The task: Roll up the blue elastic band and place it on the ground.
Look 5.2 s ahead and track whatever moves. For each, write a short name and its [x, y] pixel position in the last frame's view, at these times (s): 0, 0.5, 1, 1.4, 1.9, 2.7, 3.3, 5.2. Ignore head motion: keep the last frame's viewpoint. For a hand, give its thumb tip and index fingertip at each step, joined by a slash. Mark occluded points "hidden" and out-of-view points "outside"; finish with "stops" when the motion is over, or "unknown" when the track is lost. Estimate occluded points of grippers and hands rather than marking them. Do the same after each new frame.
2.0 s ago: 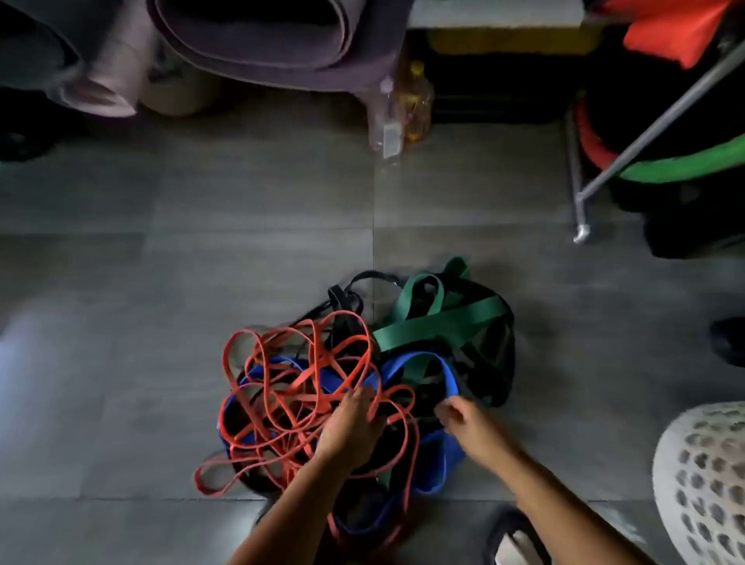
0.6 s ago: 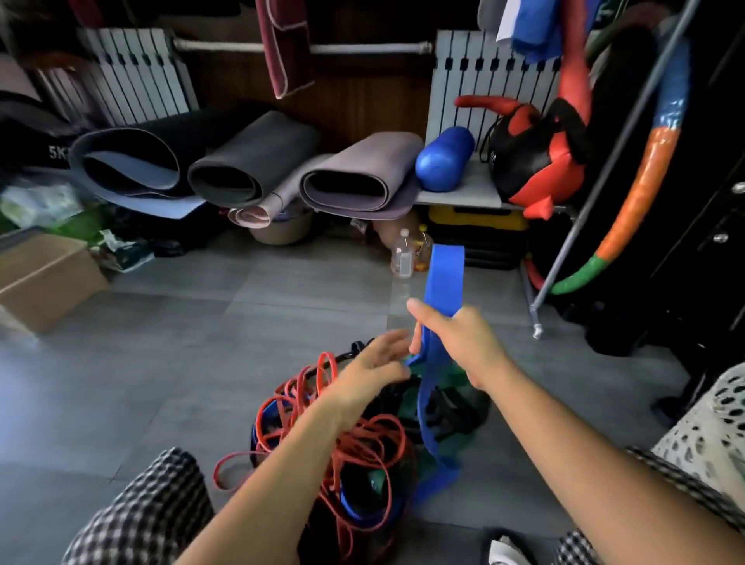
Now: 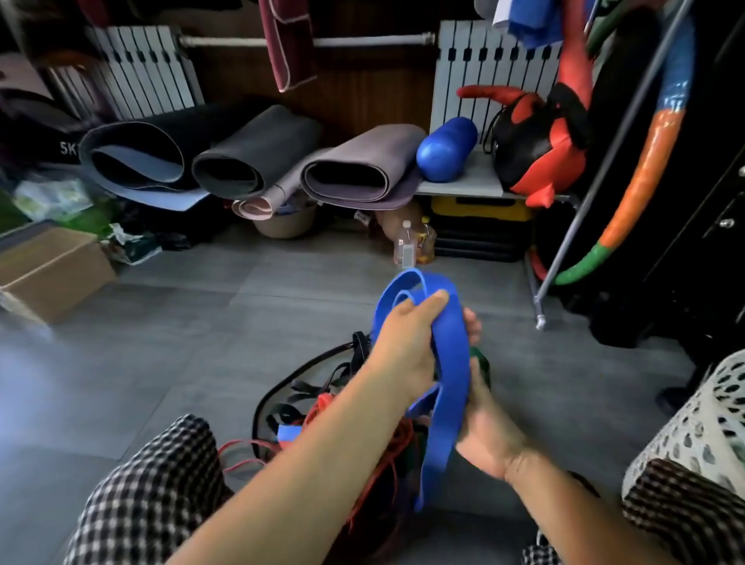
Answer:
blue elastic band: [445, 361] [444, 333] [390, 304] [416, 282] [410, 286] [485, 348] [478, 361] [537, 325]
bunch of red elastic bands: [355, 454] [355, 454] [355, 454] [355, 454] [355, 454] [391, 397] [373, 352] hidden
left hand: [445, 294]/[460, 310] [451, 375]/[449, 382] [380, 267]/[401, 291] [424, 339]/[424, 341] [414, 268]/[423, 280] [404, 376]/[410, 341] [354, 304]/[353, 281] unknown
right hand: [459, 353]/[408, 393] [431, 251]/[422, 277] [388, 323]/[398, 341] [448, 241]/[435, 263] [396, 328]/[402, 345] [486, 314]/[490, 325] [521, 309]/[522, 314] [578, 254]/[597, 266]

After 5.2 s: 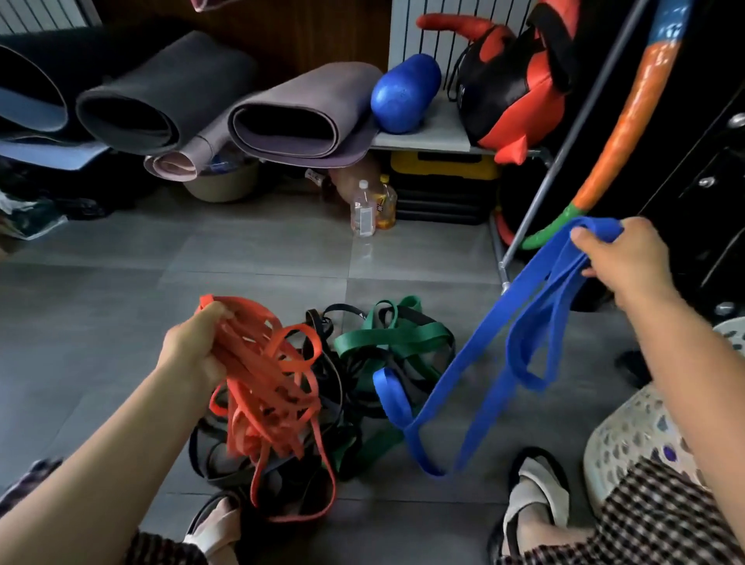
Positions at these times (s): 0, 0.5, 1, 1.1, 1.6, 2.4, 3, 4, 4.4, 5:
blue elastic band: [524, 326] [542, 298] [560, 270] [546, 303] [487, 383] stops
bunch of red elastic bands: hidden [297, 390] [306, 391] [311, 391] [315, 395] [378, 383] [263, 321] [185, 336] stops
bunch of black elastic bands: [320, 408] [320, 408] [320, 408] [320, 408] [320, 408] [320, 408] [320, 408] [320, 408] [270, 349] [273, 319]

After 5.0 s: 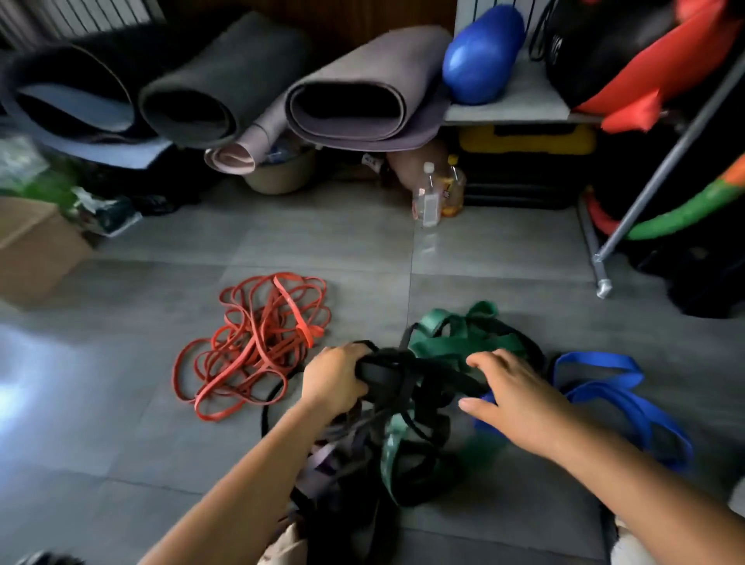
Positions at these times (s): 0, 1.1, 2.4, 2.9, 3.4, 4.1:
bunch of black elastic bands: [378, 414] hidden [247, 551] [323, 526] [398, 461] [398, 524]
green elastic band: [454, 350] [454, 350] [444, 373] [515, 375] [522, 359] [408, 359]
left hand: [363, 382]/[376, 354] [513, 536]/[399, 344] [307, 380]/[303, 357] [317, 395]/[289, 360] [400, 357]/[353, 325] [411, 313]/[422, 316]
right hand: [453, 390]/[459, 349] [422, 347]/[429, 338] [436, 366]/[451, 337] [556, 274]/[587, 273] [557, 281]/[578, 272] [420, 418]/[409, 373]

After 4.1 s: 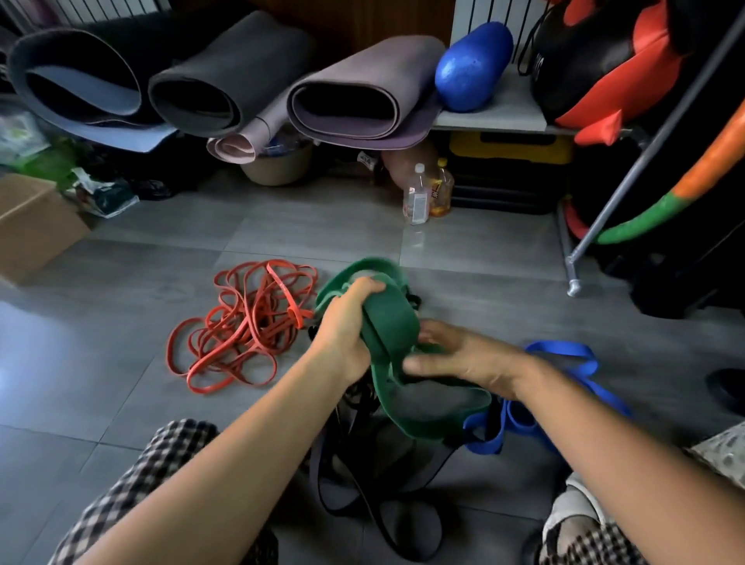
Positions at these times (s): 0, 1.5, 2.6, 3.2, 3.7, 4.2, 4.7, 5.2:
blue elastic band: [559, 384] [559, 384] [559, 384] [559, 384] [559, 384] [559, 384] [559, 384] [466, 335]
bunch of black elastic bands: [372, 448] [372, 448] [372, 448] [372, 448] [372, 448] [368, 374] [366, 373] [343, 334]
green elastic band: [390, 338] [340, 354] [412, 353] [422, 406] [473, 397] [486, 287] [471, 307] [471, 307]
left hand: [390, 283]/[400, 286] [347, 223]/[368, 266] [334, 257]/[351, 283] [427, 316]/[430, 316] [397, 384]/[398, 405] [364, 483]/[359, 484] [359, 468]/[345, 467] [288, 294]/[279, 283]
right hand: [393, 367]/[386, 334] [337, 377]/[323, 319] [398, 303]/[402, 293] [402, 351]/[398, 356] [452, 349]/[465, 333] [477, 299]/[505, 279] [443, 438]/[461, 418] [420, 390]/[437, 386]

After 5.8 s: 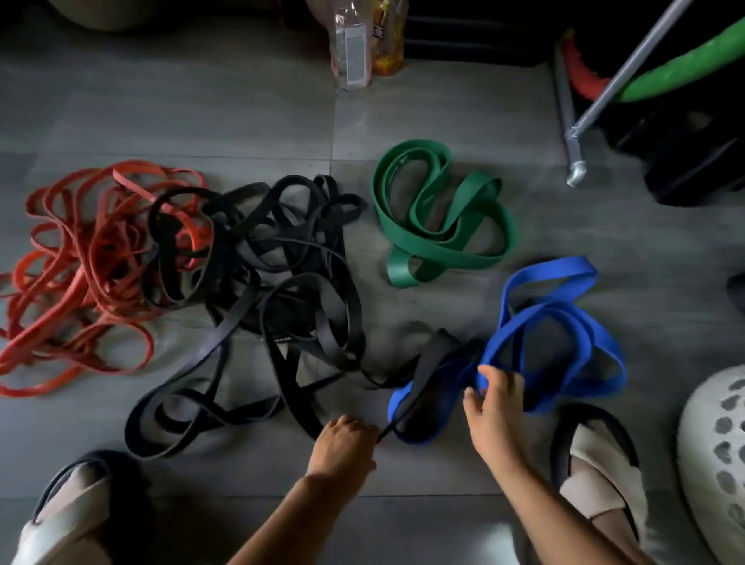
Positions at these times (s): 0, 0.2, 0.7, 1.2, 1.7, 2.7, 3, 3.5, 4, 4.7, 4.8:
blue elastic band: [536, 344] [535, 350] [528, 343] [526, 351] outside outside [443, 413] [393, 332] [432, 341] [393, 336] [383, 339]
bunch of black elastic bands: [268, 297] [273, 297] [259, 296] [253, 305] [210, 318] [210, 318] [221, 302] [273, 292] [279, 297] stops
left hand: [377, 445]/[374, 418] [297, 350]/[290, 363] [335, 421]/[355, 375] [265, 427]/[289, 366] outside/[399, 536] outside/[239, 519] [146, 343]/[140, 344] [244, 287]/[206, 241] [298, 304]/[293, 271] [187, 304]/[183, 320] [192, 294]/[195, 300]
right hand: [462, 394]/[479, 375] [450, 389]/[468, 357] [461, 397]/[474, 371] [456, 412]/[450, 388] outside outside [357, 362]/[398, 304] [335, 306]/[349, 320] [393, 310]/[407, 336] [342, 309]/[359, 329] [335, 310]/[349, 330]

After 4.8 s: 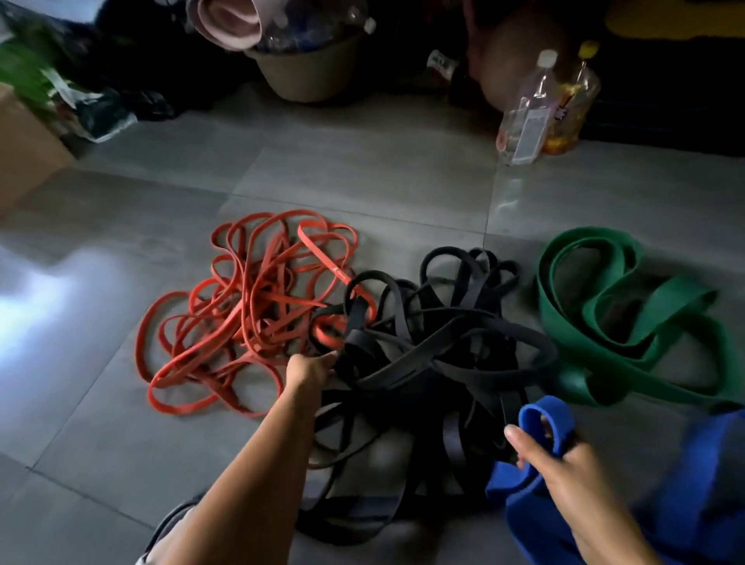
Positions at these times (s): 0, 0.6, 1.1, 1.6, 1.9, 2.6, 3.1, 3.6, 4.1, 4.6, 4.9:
blue elastic band: [576, 489] [615, 508] outside hidden hidden hidden hidden hidden hidden hidden hidden
bunch of black elastic bands: [419, 373] [426, 380] [415, 481] stops
left hand: [334, 352]/[337, 360] [445, 388]/[419, 346] outside/[482, 532] unknown
right hand: [503, 424]/[521, 456] [514, 421]/[530, 461] outside unknown

